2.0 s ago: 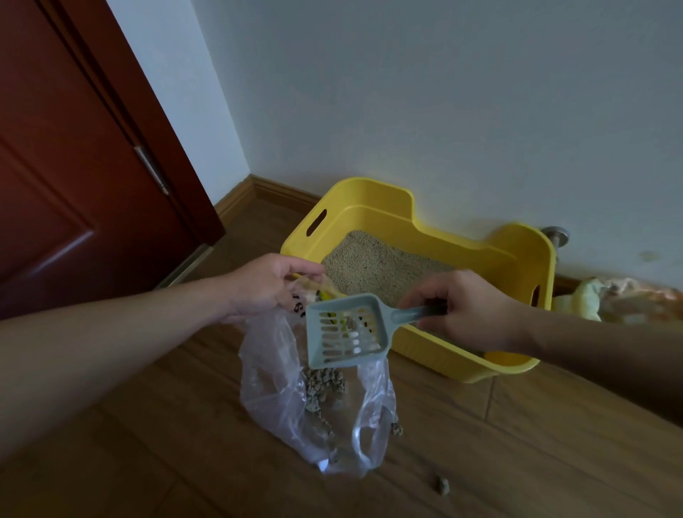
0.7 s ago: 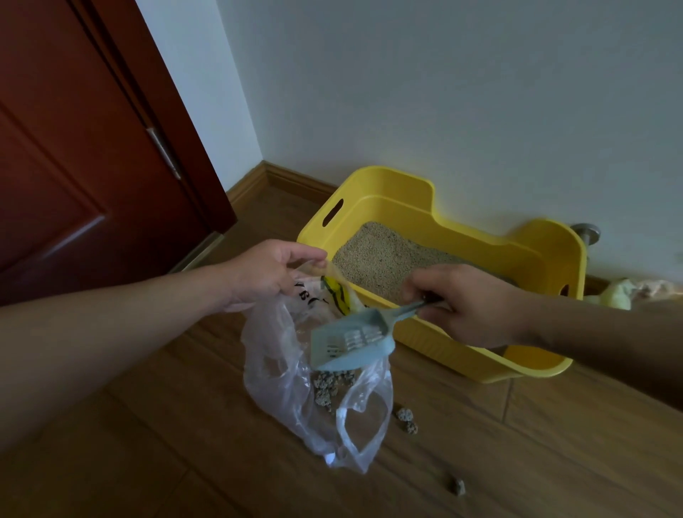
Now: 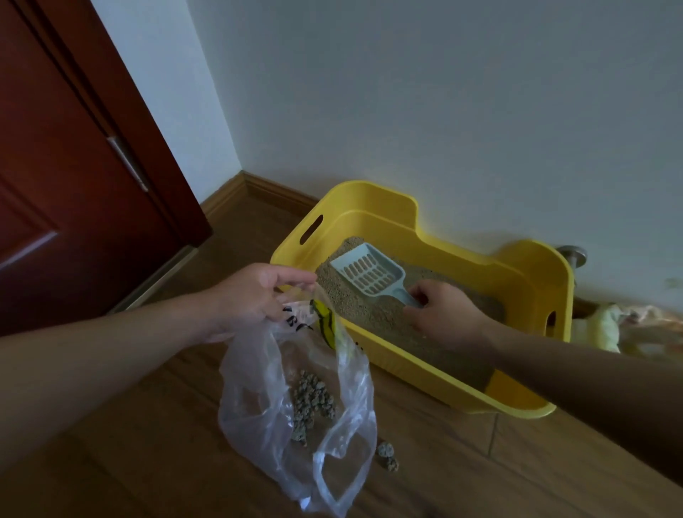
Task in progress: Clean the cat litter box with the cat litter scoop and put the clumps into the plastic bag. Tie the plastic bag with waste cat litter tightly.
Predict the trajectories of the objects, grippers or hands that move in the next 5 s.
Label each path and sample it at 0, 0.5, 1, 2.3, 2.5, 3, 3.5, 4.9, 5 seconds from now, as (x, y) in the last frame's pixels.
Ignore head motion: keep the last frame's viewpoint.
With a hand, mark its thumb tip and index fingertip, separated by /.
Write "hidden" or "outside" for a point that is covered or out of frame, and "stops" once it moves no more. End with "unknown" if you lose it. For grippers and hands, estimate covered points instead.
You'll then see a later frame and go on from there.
light blue litter scoop: (374, 273) (355, 262) (371, 272) (373, 284) stops
clear plastic bag: (301, 401) (300, 380) (302, 389) (270, 425) (264, 420) (257, 391) (258, 381) (327, 345) (322, 339)
left hand: (279, 322)/(315, 278) (292, 321)/(328, 277) (289, 318)/(326, 277) (225, 433)/(197, 331) (212, 429)/(203, 381) (223, 336)/(228, 307) (282, 273)/(270, 272) (339, 255)/(332, 251) (345, 245)/(337, 242)
right hand: (405, 304)/(405, 304) (364, 290)/(367, 291) (357, 290)/(367, 279) (327, 451)/(303, 441) (319, 430)/(308, 436) (318, 352)/(316, 356) (317, 265)/(314, 258) (353, 197)/(377, 240) (348, 202)/(365, 242)

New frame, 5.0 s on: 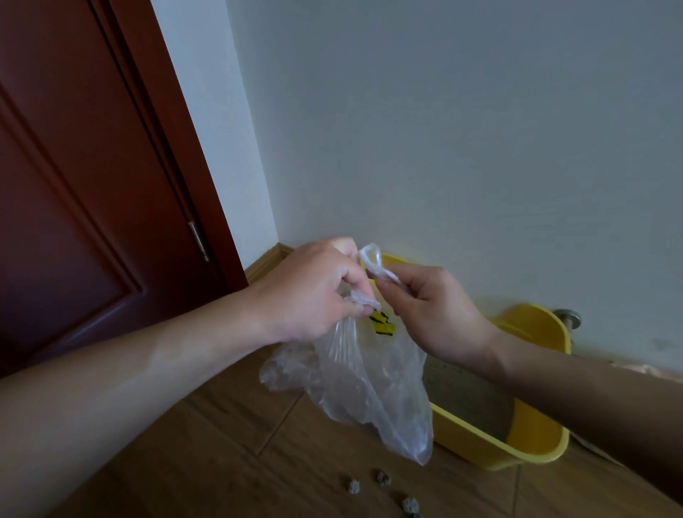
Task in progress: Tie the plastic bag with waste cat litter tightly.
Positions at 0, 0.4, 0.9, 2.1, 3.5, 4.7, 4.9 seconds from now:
clear plastic bag: (363, 374) (364, 383) (360, 388) (357, 391) (334, 369) (328, 365) (325, 368)
left hand: (379, 306)/(373, 304) (386, 304)/(388, 298) (385, 319)/(371, 285) (348, 317)/(368, 324) (342, 295)/(333, 300) (264, 305)/(263, 313) (284, 283)/(288, 290)
right hand: (380, 276)/(392, 304) (366, 300)/(376, 323) (360, 301)/(374, 305) (385, 330)/(379, 306) (366, 294)/(371, 303) (439, 289)/(439, 297) (422, 280)/(423, 288)

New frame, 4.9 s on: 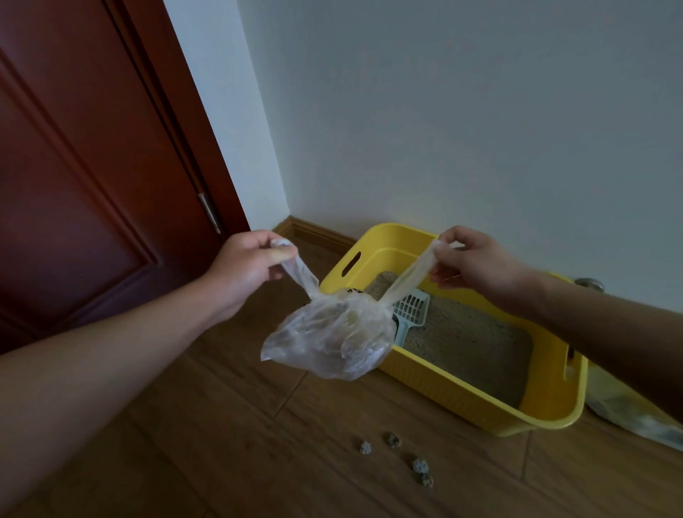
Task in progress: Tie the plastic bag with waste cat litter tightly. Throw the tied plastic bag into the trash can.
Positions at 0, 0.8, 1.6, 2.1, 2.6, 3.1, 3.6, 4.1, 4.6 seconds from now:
clear plastic bag: (334, 334) (386, 339) (408, 214) hidden hidden hidden hidden hidden hidden
left hand: (293, 251)/(296, 257) (374, 263)/(381, 237) (431, 212)/(381, 136) unknown
right hand: (434, 246)/(436, 255) (377, 251)/(377, 245) (405, 60)/(399, 22) unknown

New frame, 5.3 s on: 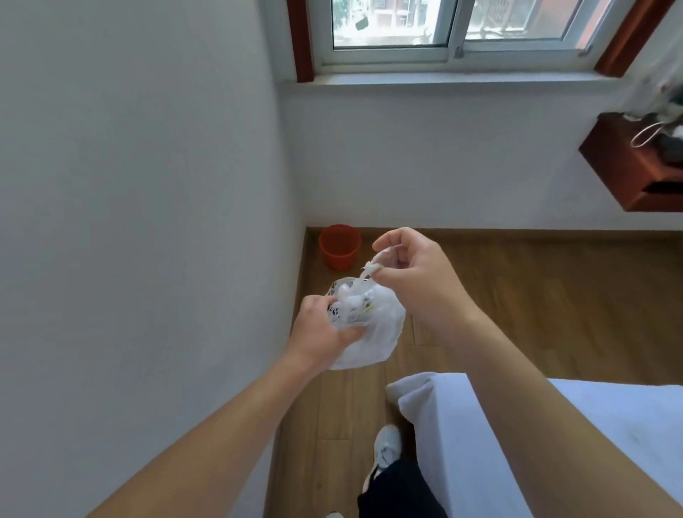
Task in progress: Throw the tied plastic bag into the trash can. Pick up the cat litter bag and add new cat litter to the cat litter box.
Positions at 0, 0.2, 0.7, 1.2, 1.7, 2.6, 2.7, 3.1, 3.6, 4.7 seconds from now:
clear plastic bag: (367, 320) (370, 256) (357, 183) (346, 178) (342, 218) (346, 236) (346, 236) (346, 236) (346, 236) hidden
left hand: (370, 323)/(347, 306) (373, 251)/(349, 241) (356, 178)/(338, 175) (342, 176)/(330, 172) (343, 213)/(333, 213) (337, 205)/(324, 203) (336, 197)/(323, 194) (337, 155)/(329, 152) (342, 110)/(329, 113) (351, 304)/(331, 332)
right hand: (373, 268)/(373, 247) (379, 200)/(378, 184) (356, 128)/(355, 118) (345, 134)/(343, 127) (343, 190)/(340, 184) (345, 194)/(346, 190) (346, 186)/(347, 181) (355, 145)/(354, 142) (362, 100)/(355, 100) (326, 238)/(295, 249)

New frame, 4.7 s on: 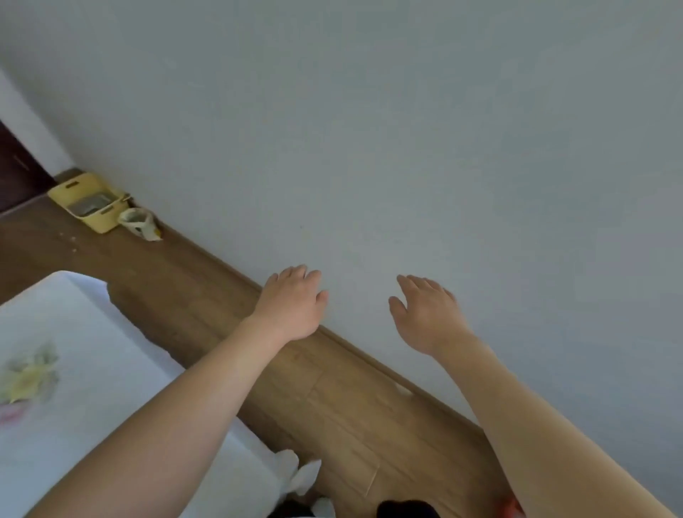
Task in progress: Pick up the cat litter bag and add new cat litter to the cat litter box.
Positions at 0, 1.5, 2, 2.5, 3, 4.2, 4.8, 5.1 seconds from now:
left hand: (323, 289)/(316, 276) (29, 200)/(26, 207) outside outside outside (64, 155)/(74, 155) (121, 218)/(129, 214) (123, 224)/(131, 218)
right hand: (395, 293)/(400, 273) (91, 173)/(97, 174) (20, 130)/(27, 135) outside/(2, 109) outside/(1, 86) (78, 156)/(88, 160) (129, 219)/(137, 216) (130, 221)/(141, 218)

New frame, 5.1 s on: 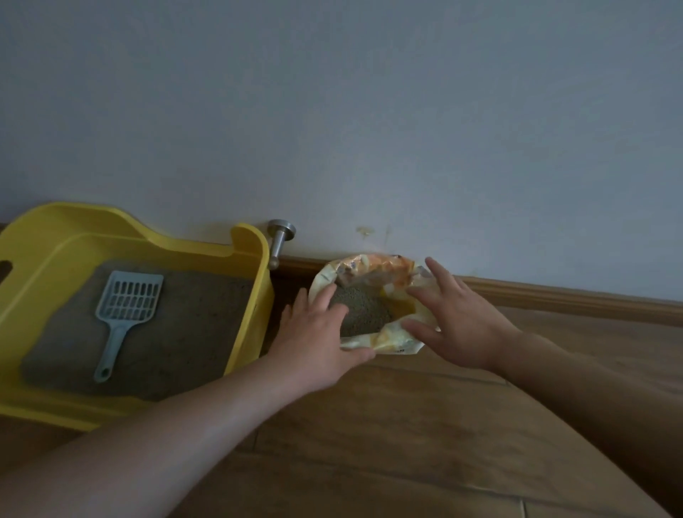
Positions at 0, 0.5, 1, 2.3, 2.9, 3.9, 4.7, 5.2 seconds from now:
yellow and white cat litter bag: (371, 304) (370, 316) (364, 319) (315, 276) (267, 305) (249, 315) (241, 314) (241, 316)
left hand: (376, 348)/(352, 304) (362, 369)/(351, 327) (354, 357)/(343, 328) (285, 340)/(261, 335) (211, 352)/(217, 330) (172, 356)/(187, 332) (179, 363)/(191, 333) (184, 372)/(197, 341)
right hand: (404, 322)/(403, 286) (396, 344)/(402, 273) (403, 356)/(396, 297) (362, 293)/(357, 285) (243, 292)/(238, 289) (151, 282)/(132, 256) (124, 278)/(122, 260) (131, 286)/(131, 269)

